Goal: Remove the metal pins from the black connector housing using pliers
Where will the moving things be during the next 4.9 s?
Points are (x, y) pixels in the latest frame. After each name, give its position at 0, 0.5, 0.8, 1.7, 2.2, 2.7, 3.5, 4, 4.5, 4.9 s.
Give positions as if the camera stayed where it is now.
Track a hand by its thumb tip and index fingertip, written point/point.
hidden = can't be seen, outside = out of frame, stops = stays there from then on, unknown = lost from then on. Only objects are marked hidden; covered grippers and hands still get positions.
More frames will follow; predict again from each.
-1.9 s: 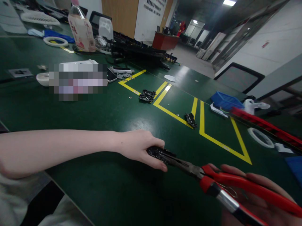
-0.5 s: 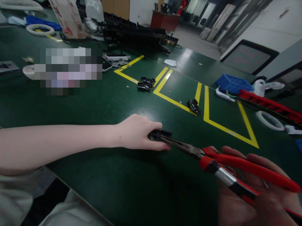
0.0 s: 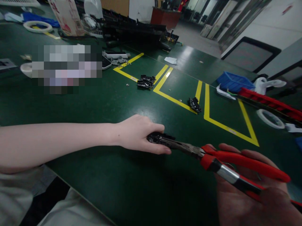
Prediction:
red-handled needle-nose pliers: (210, 157) (209, 160) (215, 162) (207, 160) (202, 160) stops
black connector housing: (160, 139) (161, 144) (164, 148) (164, 152) (164, 154) (164, 154) (163, 153) stops
left hand: (169, 153)/(153, 140) (166, 158)/(153, 142) (166, 165)/(156, 147) (164, 173)/(157, 150) (164, 172)/(154, 151) (166, 171)/(153, 150) stops
right hand: (254, 168)/(244, 152) (266, 175)/(246, 153) (279, 176)/(249, 153) (234, 160)/(226, 148) (220, 158)/(217, 148) (218, 156)/(215, 147) (218, 156)/(215, 148) (222, 154)/(220, 147) stops

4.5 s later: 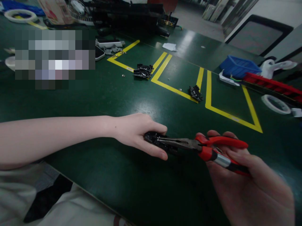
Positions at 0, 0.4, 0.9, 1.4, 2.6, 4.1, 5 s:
right hand: (226, 142)/(226, 134) (227, 142)/(225, 135) (223, 142)/(220, 134) (226, 143)/(222, 134) (224, 142)/(222, 135) (228, 141)/(227, 134) (220, 140)/(216, 133)

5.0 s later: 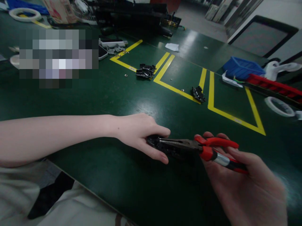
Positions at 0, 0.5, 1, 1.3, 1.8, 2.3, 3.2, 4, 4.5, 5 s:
right hand: (224, 142)/(219, 134) (227, 143)/(222, 135) (220, 140)/(217, 135) (220, 138)/(219, 134) (223, 139)/(223, 134) (225, 137)/(223, 132) (225, 137)/(224, 131) (227, 138)/(223, 132) (227, 139)/(225, 132) (227, 139)/(226, 134)

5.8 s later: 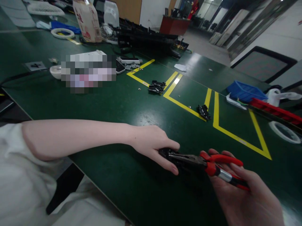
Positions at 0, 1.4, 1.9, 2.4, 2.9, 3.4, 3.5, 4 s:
left hand: (174, 176)/(164, 154) (176, 174)/(166, 154) (175, 175)/(166, 155) (175, 175)/(167, 155) (174, 176)/(166, 156) (173, 175)/(168, 155) (173, 174)/(170, 155) (168, 174)/(175, 160)
right hand: (225, 158)/(223, 151) (229, 151)/(220, 142) (221, 160)/(217, 149) (227, 160)/(222, 150) (223, 156)/(220, 151) (225, 158)/(218, 150) (226, 158)/(221, 151) (233, 159)/(227, 151)

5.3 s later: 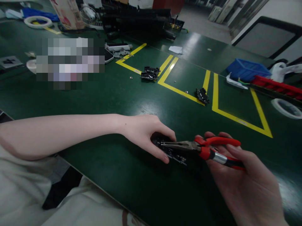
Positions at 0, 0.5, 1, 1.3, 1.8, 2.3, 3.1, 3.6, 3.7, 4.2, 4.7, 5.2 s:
red-handled needle-nose pliers: (205, 148) (209, 147) (211, 149) (221, 148) (211, 148) (213, 147) (212, 146) (214, 148) (214, 148) (215, 149) (216, 150) (213, 151)
black connector housing: (168, 148) (171, 146) (170, 148) (169, 149) (170, 144) (170, 142) (172, 142) (172, 142) (172, 142) (171, 143) (169, 146) (169, 146)
left hand: (167, 163)/(173, 148) (173, 162)/(165, 144) (171, 164)/(163, 144) (170, 164)/(162, 145) (173, 159)/(163, 141) (172, 154)/(165, 141) (173, 154)/(164, 139) (172, 159)/(162, 138) (170, 163)/(162, 138) (170, 158)/(159, 139) (169, 159)/(158, 140) (168, 159)/(157, 139)
right hand: (225, 140)/(222, 134) (232, 143)/(231, 137) (239, 143)/(231, 135) (252, 143)/(242, 132) (238, 142)/(234, 134) (237, 143)/(238, 136) (235, 142)/(234, 137) (236, 142)/(235, 136) (234, 143)/(234, 136) (235, 146)/(236, 136) (238, 146)/(239, 136) (237, 148)/(236, 137)

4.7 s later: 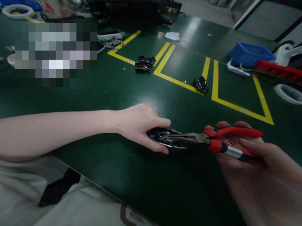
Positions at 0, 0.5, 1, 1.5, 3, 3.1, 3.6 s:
red-handled needle-nose pliers: (215, 140) (212, 141) (212, 140) (210, 140) (208, 140) (207, 140) (211, 141)
right hand: (239, 135)/(240, 124) (238, 136)/(237, 125) (236, 137)/(238, 127) (232, 136)/(232, 126) (232, 134)/(231, 126) (230, 133)/(231, 126) (236, 138)/(243, 128)

